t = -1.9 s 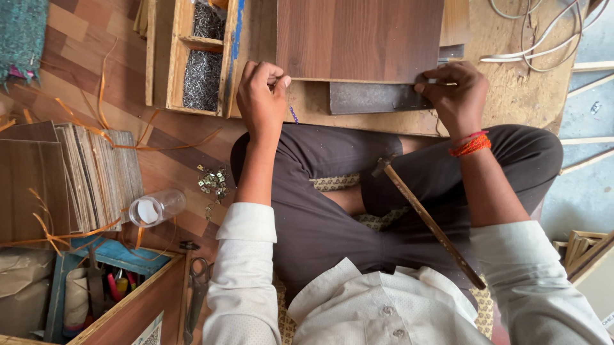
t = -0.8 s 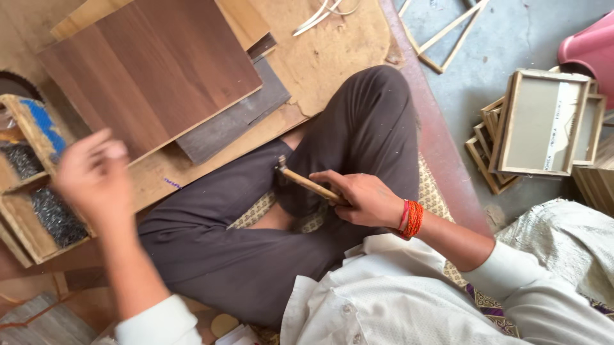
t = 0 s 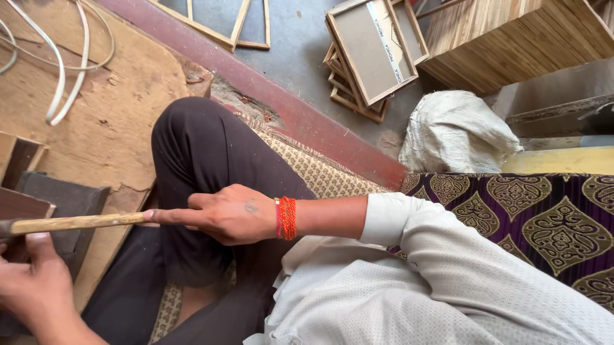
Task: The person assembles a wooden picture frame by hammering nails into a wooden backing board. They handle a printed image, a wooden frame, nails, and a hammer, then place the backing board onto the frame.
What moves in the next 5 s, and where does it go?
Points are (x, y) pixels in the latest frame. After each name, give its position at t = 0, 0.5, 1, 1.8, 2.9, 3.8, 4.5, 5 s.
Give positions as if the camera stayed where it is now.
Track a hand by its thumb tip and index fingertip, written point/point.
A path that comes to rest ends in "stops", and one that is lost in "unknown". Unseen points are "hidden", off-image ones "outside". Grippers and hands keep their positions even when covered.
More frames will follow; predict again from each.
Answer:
wooden-handled hammer: (86, 222) (71, 222) (97, 204) (85, 172) (28, 243) (37, 235) (6, 281) (24, 284)
picture frame with dark brown backing board: (21, 206) (25, 202) outside outside outside outside outside outside
left hand: (40, 242)/(24, 243) (40, 239)/(29, 238) (21, 240)/outside (7, 234)/outside outside outside outside outside
right hand: (197, 226)/(149, 211) (187, 228)/(137, 212) (198, 221)/(144, 211) (163, 214)/(114, 210) (119, 256)/(54, 258) (125, 251)/(63, 251) (113, 289)/(54, 298) (124, 270)/(60, 291)

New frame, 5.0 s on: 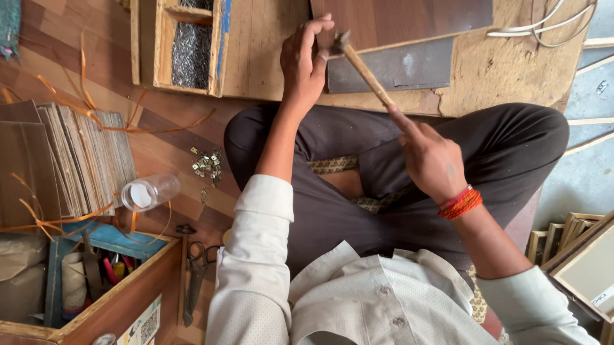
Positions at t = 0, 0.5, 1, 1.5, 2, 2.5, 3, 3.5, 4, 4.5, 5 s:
wooden-handled hammer: (368, 77) (389, 79) (434, 73) (438, 75) (432, 78) (447, 66) (409, 90) (441, 81) (416, 178) (460, 189) (460, 189)
picture frame with dark brown backing board: (403, 19) (397, 18) (384, 23) (384, 23) (387, 16) (381, 21) (380, 9) (379, 19) (383, 12) (548, 23) outside
left hand: (322, 48)/(327, 26) (318, 51)/(330, 28) (197, 61)/(195, 56) (194, 48)/(195, 43) (379, 41)/(376, 39) (381, 52)/(378, 49) (354, 54)/(370, 24) (362, 51)/(372, 14) (326, 64)/(289, 38) (373, 84)/(357, 55) (343, 29)/(339, 8)
right hand: (412, 140)/(406, 109) (416, 147)/(415, 109) (439, 138)/(448, 102) (437, 138)/(448, 103) (436, 144)/(443, 106) (449, 147)/(459, 110) (434, 157)/(434, 123) (441, 151)/(448, 115) (442, 215)/(439, 184) (601, 80)/outside (581, 16)/outside

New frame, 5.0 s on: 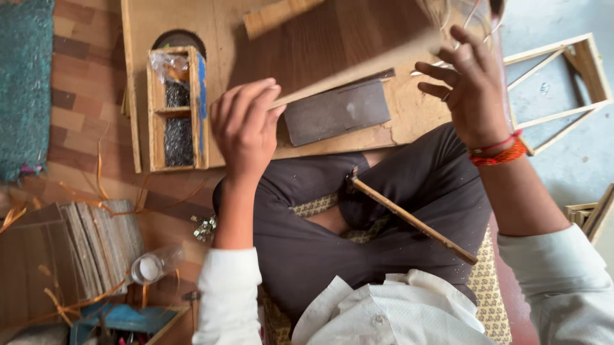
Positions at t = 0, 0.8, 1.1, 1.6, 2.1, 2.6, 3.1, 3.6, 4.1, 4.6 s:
wooden-handled hammer: (409, 216) (409, 216) (409, 216) (409, 216) (395, 191) (406, 127) (415, 118) (392, 94) (390, 101) (405, 96)
picture frame with dark brown backing board: (331, 43) (282, 72) (281, 69) (281, 74) (278, 82) (285, 77) (283, 78) (276, 90) stops
left hand: (279, 102)/(271, 90) (184, 145)/(184, 141) (176, 138)/(172, 138) (332, 100)/(333, 90) (338, 102)/(335, 99) (337, 108)/(337, 104) (338, 109)/(337, 105) (340, 106)/(335, 103) (330, 110)/(333, 96) (331, 110)/(330, 78)
right hand: (454, 55)/(454, 29) (350, 105)/(349, 100) (350, 106)/(348, 101) (354, 112)/(346, 96) (404, 236)/(390, 194) (393, 182)/(390, 158) (400, 176)/(398, 152) (407, 167)/(404, 133) (397, 168)/(395, 143) (406, 165)/(412, 142)

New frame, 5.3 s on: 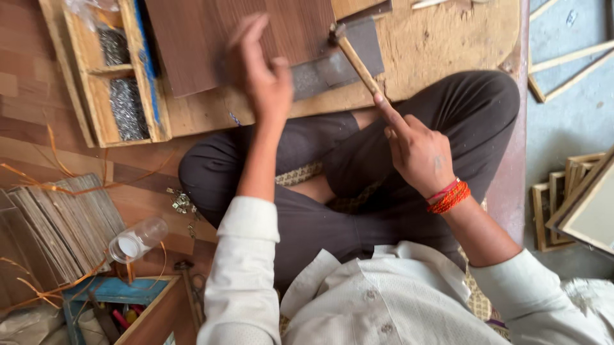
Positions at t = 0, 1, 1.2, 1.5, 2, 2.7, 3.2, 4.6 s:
wooden-handled hammer: (360, 69) (351, 68) (350, 67) (352, 67) (354, 73) (323, 95) (307, 87) (309, 94)
picture frame with dark brown backing board: (240, 36) (240, 36) (240, 36) (240, 36) (240, 36) (324, 34) stops
left hand: (268, 61)/(251, 27) (132, 104)/(131, 96) (143, 105)/(137, 100) (140, 109)/(137, 103) (125, 95)/(120, 96) (273, 71)/(267, 71) (276, 71)/(268, 72) (255, 75)/(245, 49)
right hand: (389, 130)/(382, 93) (373, 129)/(368, 90) (372, 129)/(369, 90) (372, 129)/(369, 89) (372, 133)/(377, 88) (363, 153)/(355, 118) (356, 154)/(344, 120) (363, 149)/(344, 119)

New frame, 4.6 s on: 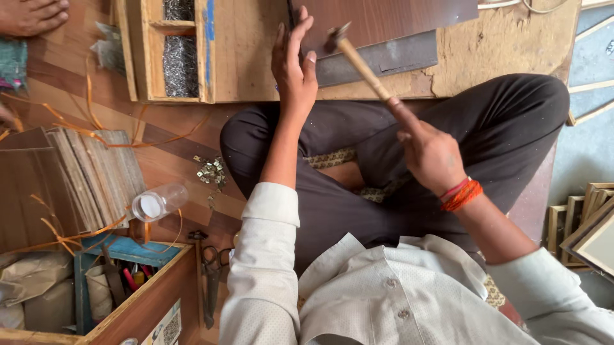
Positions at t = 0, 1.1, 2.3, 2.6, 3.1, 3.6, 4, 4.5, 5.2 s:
wooden-handled hammer: (366, 74) (500, 39) (436, 66) (436, 64) (477, 53) (437, 60) (428, 63) (450, 77) (437, 118)
picture frame with dark brown backing board: (386, 19) (385, 19) (364, 22) (362, 19) (371, 25) (368, 24) (368, 19) outside (362, 16)
left hand: (312, 50)/(310, 22) (188, 57)/(183, 57) (377, 39)/(369, 37) (374, 42)/(366, 39) (361, 40)/(365, 1) (362, 41)/outside (362, 38)/outside (291, 53)/(280, 51) (184, 63)/(181, 54)
right hand: (409, 136)/(400, 101) (481, 103)/(503, 70) (444, 142)/(448, 108) (442, 144)/(448, 109) (459, 141)/(473, 113) (454, 142)/(456, 112) (442, 142)/(445, 107) (448, 144)/(459, 107) (445, 181)/(453, 145)

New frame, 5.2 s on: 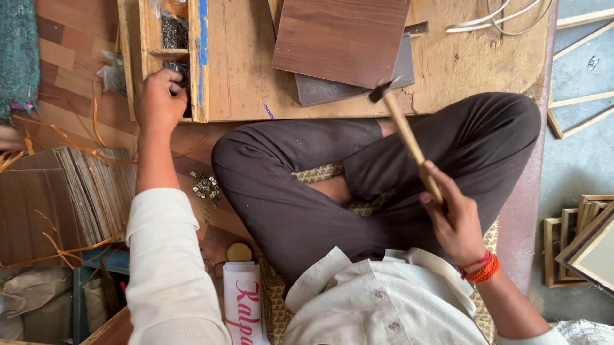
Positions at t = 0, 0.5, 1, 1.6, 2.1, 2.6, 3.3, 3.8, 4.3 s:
wooden-handled hammer: (406, 134) (417, 110) (380, 92) (372, 85) (420, 83) (369, 84) (401, 191) (388, 201) (388, 201)
picture frame with dark brown backing board: (340, 34) (340, 34) (352, 55) (359, 55) (352, 57) (346, 47) (345, 22) (341, 98) hidden
left hand: (179, 86)/(177, 78) (178, 87)/(172, 86) (323, 54)/(321, 54) (339, 59)/(332, 53) (330, 61)/(330, 37) (327, 64)/(323, 28) (331, 41)/(341, 30) (268, 95)/(268, 77) (190, 175)/(184, 168)
right hand: (426, 194)/(432, 159) (433, 171)/(443, 136) (412, 159)/(415, 128) (401, 152)/(403, 120) (411, 149)/(419, 125) (408, 149)/(404, 121) (442, 236)/(431, 213) unknown

